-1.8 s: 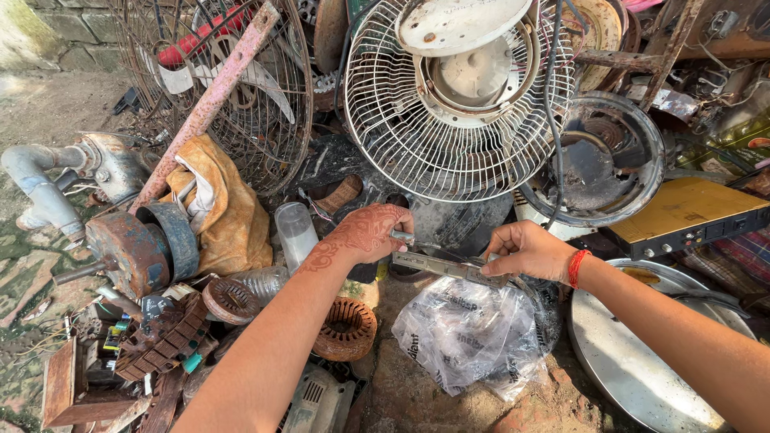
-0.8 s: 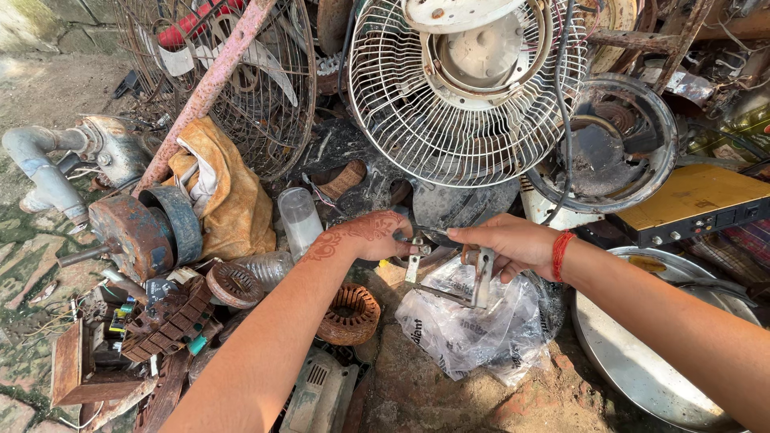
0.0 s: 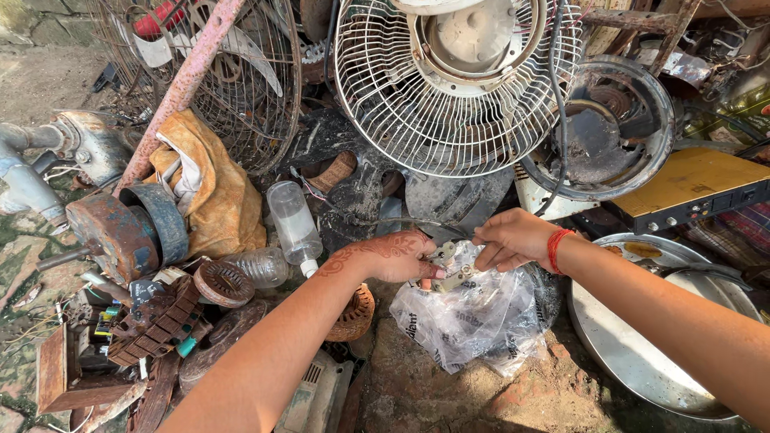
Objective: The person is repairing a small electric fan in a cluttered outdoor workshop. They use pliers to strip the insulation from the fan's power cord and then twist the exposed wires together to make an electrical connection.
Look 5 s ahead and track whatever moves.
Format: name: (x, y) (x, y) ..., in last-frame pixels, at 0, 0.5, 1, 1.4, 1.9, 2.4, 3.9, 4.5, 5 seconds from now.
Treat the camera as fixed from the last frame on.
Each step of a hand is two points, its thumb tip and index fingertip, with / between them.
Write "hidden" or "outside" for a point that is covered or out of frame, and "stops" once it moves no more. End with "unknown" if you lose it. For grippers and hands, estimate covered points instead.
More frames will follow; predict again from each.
U-shaped metal bracket: (448, 267) (447, 271) (444, 273) (442, 276) (417, 284) (444, 271) (442, 267) stops
left hand: (444, 275)/(424, 276) (446, 277)/(424, 278) (445, 277)/(423, 272) (442, 273)/(426, 258) (205, 60)/(227, 50) (443, 266)/(425, 247) (445, 261)/(425, 244) (451, 262)/(434, 242) (457, 259)/(439, 241)
right hand: (477, 231)/(476, 246) (477, 268)/(479, 272) (462, 277)/(468, 274) (462, 281)/(471, 283) (461, 283)/(473, 287) (464, 282)/(474, 287) (465, 272)/(474, 275) (466, 272)/(476, 277) (478, 280)/(476, 266)

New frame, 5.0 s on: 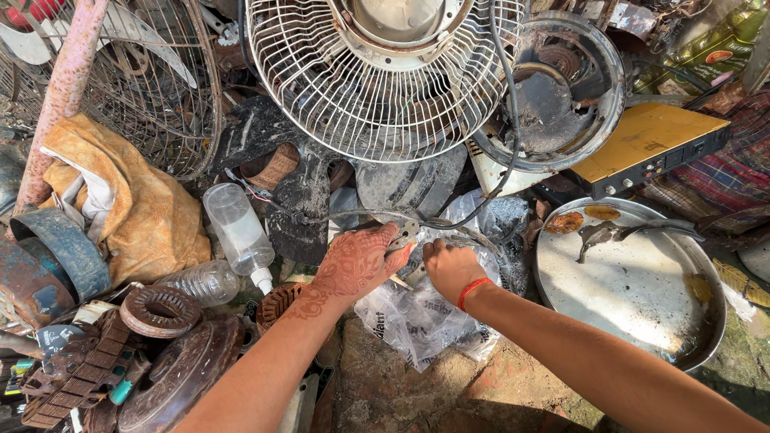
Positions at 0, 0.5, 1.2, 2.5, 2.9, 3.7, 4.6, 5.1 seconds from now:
U-shaped metal bracket: (404, 255) (406, 255) (415, 256) (425, 244) (423, 244) (410, 257) (410, 262) (408, 251)
dry yellow leaf: (742, 285) (742, 285) (742, 285) hidden hidden (471, 256) hidden hidden
white plastic scrap: (738, 303) (738, 303) (738, 303) (738, 303) (756, 292) (510, 270) hidden hidden
left hand: (412, 251)/(393, 232) (412, 251)/(393, 227) (413, 252)/(394, 225) (421, 228)/(405, 211) (423, 226)/(405, 212) (410, 246)/(397, 224) (414, 245)/(400, 219) (404, 248)/(397, 224)
right hand: (440, 264)/(437, 249) (435, 260)/(439, 255) (455, 257)/(450, 257) (725, 296)/(735, 294) (719, 280)/(742, 283) (476, 263)/(463, 247) (651, 261)/(655, 253) (428, 273)/(433, 251)

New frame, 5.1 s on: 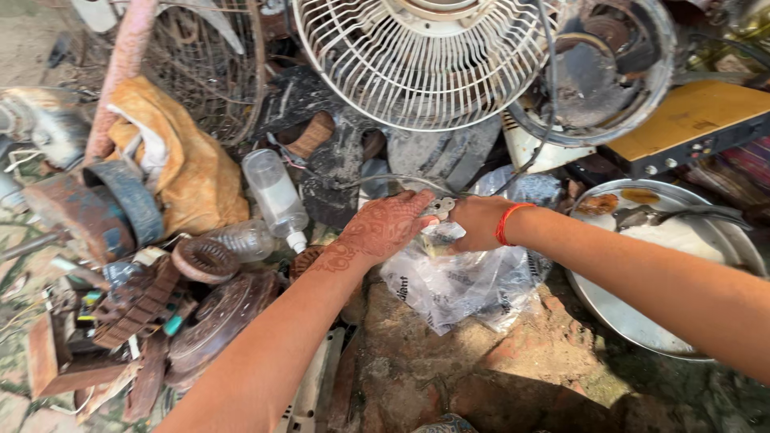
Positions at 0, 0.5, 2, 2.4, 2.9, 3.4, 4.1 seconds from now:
U-shaped metal bracket: (436, 226) (393, 227) (388, 199) (394, 199) (408, 195) (421, 196) (426, 201)
left hand: (432, 221)/(427, 198) (387, 209)/(384, 186) (206, 262)/(194, 238) (211, 263)/(190, 251) (225, 249)/(198, 222) (266, 236)/(240, 193) (262, 233)/(246, 220)
right hand: (455, 250)/(461, 228) (410, 267)/(411, 256) (400, 247)/(414, 235) (411, 244)/(425, 232) (419, 239)/(430, 229) (435, 239)/(447, 226) (445, 242)/(457, 234)

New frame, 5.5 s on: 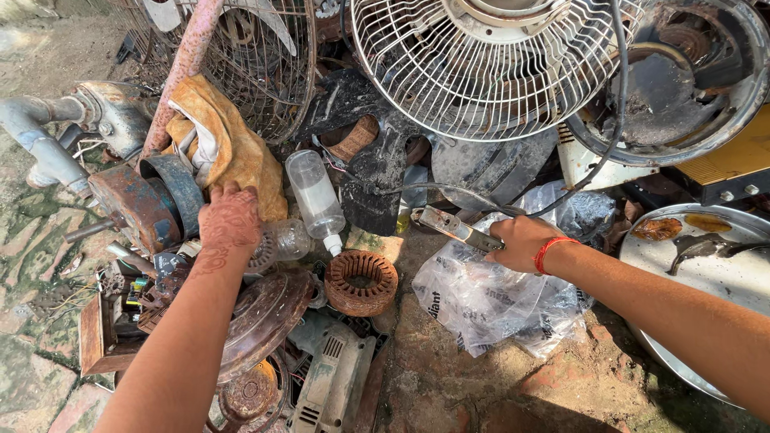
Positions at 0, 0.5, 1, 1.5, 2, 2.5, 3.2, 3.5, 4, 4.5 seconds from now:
U-shaped metal bracket: (455, 229) (453, 232) (451, 240) (452, 267) (476, 249) (469, 250) (465, 230) (486, 210) (488, 198) (480, 209)
left hand: (260, 211)/(255, 199) (337, 302)/(326, 285) (315, 315)/(326, 269) (344, 285)/(342, 249) (475, 247)/(465, 221) (479, 232)/(463, 206) (468, 206)/(451, 184) (497, 187)/(472, 168) (509, 178)/(487, 163) (495, 188)/(476, 165)
right hand: (491, 259)/(495, 245) (490, 261)/(494, 246) (488, 268)/(494, 254) (503, 276)/(506, 259) (499, 267)/(497, 268) (497, 279)/(495, 272) (539, 238)/(533, 235) (599, 177)/(601, 187) (594, 172)/(589, 152) (587, 201)/(589, 186)

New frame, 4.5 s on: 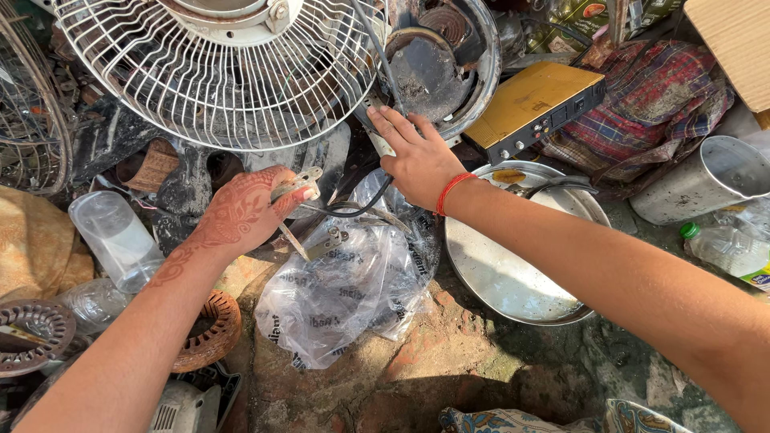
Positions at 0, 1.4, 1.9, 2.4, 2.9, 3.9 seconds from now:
U-shaped metal bracket: (302, 219) (312, 237) (298, 233) (293, 233) (252, 252) (4, 373)
left hand: (307, 194)/(287, 173) (300, 235)/(282, 209) (292, 223)/(275, 213) (304, 229)/(278, 213) (255, 231)/(239, 215) (27, 339)/outside
right hand: (400, 185)/(398, 170) (280, 167)/(273, 135) (259, 166)/(242, 126) (257, 164)/(224, 122) (216, 194)/(196, 152) outside/(11, 344)

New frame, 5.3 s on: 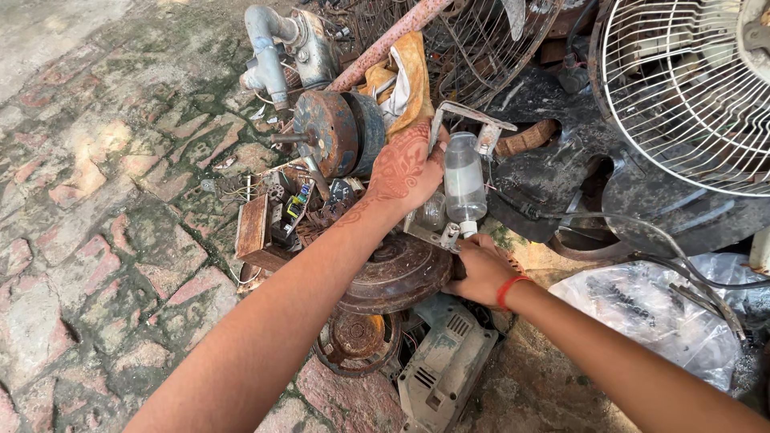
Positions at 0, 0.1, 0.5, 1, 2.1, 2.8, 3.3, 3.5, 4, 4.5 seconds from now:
U-shaped metal bracket: (451, 162) (453, 161) (449, 154) (443, 141) (660, 261) (678, 289) (666, 291) (665, 291) (670, 297) (672, 298)
small grey metal motor end cap: hidden hidden hidden (459, 286) (696, 317) (638, 310) (629, 306) (629, 308) (615, 321) (602, 323)
left hand: (446, 139)/(440, 129) (447, 144)/(447, 138) (446, 142)/(446, 137) (438, 120)/(441, 120) (635, 255)/(644, 247) (703, 288)/(693, 255) (707, 275)/(656, 256) (706, 274)/(656, 256) (709, 282)/(661, 261) (695, 288)/(658, 266)
right hand: (448, 292)/(448, 259) (440, 286)/(443, 257) (443, 284)/(459, 246) (461, 305)/(468, 252) (689, 308)/(678, 314) (630, 311)/(627, 294) (619, 308)/(638, 316) (618, 311)/(636, 323) (611, 346)/(616, 289) (609, 345)/(608, 309)

